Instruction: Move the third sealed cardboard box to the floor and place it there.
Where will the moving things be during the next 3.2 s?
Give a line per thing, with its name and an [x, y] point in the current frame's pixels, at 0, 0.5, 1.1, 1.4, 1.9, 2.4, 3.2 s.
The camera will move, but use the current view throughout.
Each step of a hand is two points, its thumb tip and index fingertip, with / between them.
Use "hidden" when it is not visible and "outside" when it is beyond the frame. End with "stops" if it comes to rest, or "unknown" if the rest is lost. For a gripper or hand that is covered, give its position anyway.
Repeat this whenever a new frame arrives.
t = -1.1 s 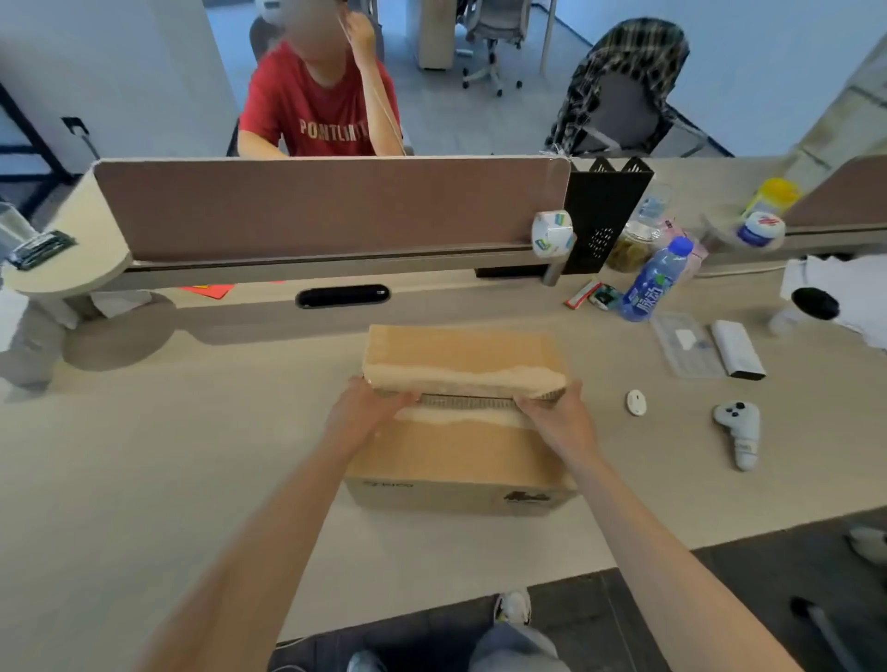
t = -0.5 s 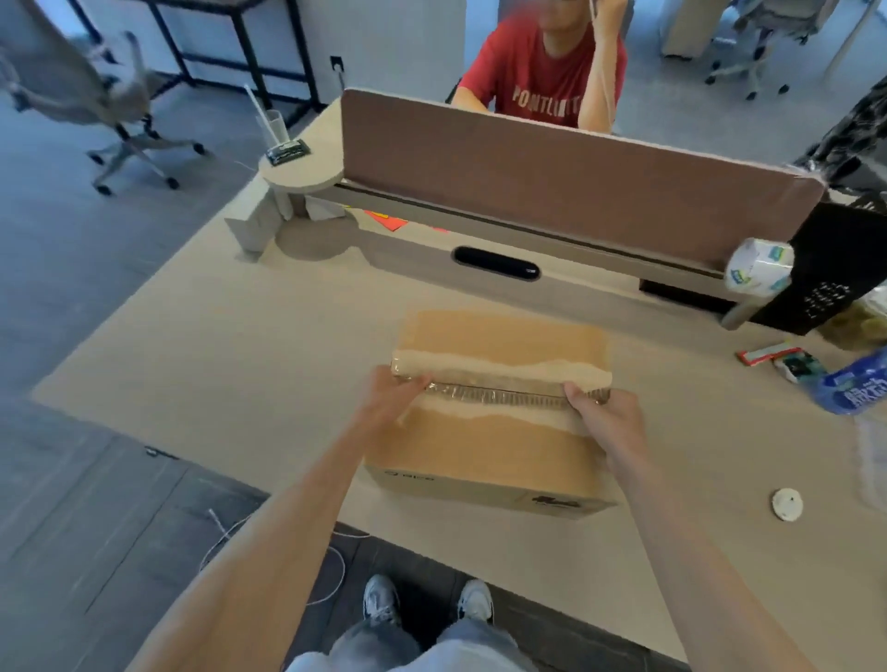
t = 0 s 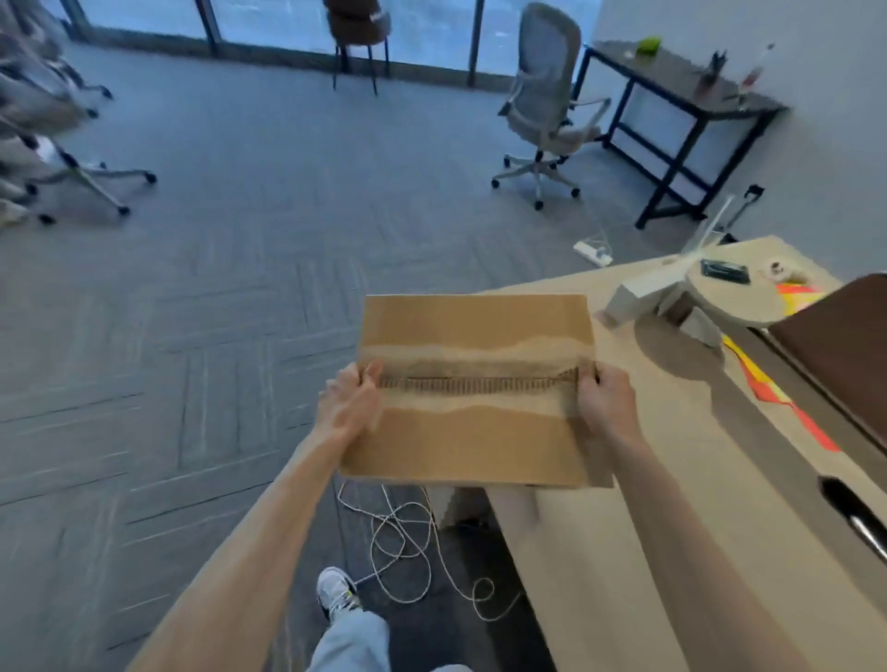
taped brown cardboard box: [478, 389] [330, 240] [376, 159] [433, 149] [516, 194] [531, 251] [544, 300]
left hand: [374, 360]/[374, 374] [237, 203]/[249, 233] [340, 127]/[333, 143] [413, 126]/[406, 137] [525, 174]/[520, 180] [560, 241]/[556, 246] [573, 299]/[577, 303]
right hand: [582, 360]/[571, 383] [414, 230]/[401, 245] [420, 158]/[417, 170] [466, 152]/[463, 161] [526, 209]/[523, 205] [518, 258]/[514, 267] [526, 301]/[521, 309]

